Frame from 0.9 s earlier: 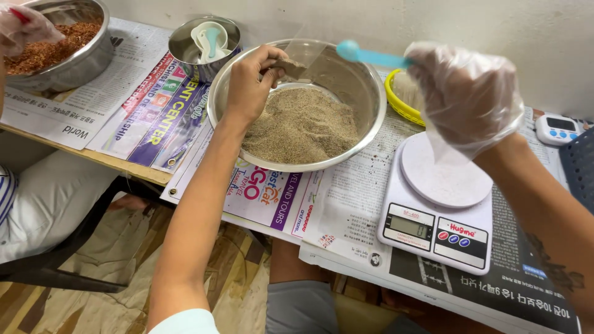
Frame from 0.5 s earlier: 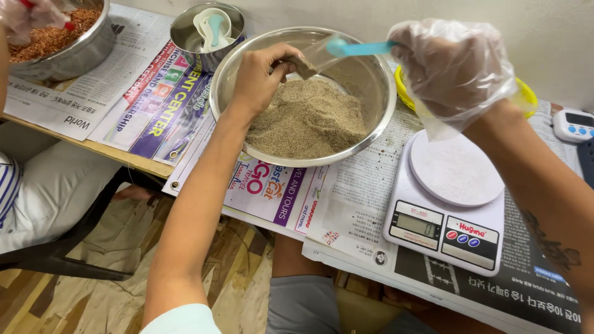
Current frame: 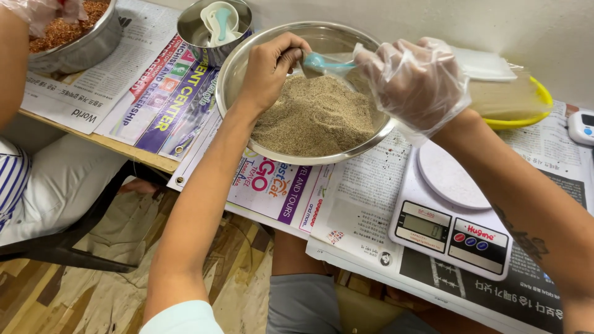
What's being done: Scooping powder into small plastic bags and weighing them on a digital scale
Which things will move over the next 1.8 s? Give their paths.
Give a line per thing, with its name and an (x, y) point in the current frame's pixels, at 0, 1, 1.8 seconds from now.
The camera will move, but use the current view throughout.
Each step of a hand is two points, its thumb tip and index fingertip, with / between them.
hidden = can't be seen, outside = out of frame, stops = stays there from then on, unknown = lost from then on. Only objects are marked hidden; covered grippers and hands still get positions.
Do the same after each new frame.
light blue measuring spoon: (334, 65) (364, 59) (342, 124)
small clear plastic bag with powder: (311, 67) (307, 55) (291, 50)
left hand: (300, 54)/(311, 55) (281, 47)/(290, 48) (265, 47)/(274, 48)
right hand: (373, 55)/(368, 58) (395, 60)/(395, 66) (376, 125)/(366, 111)

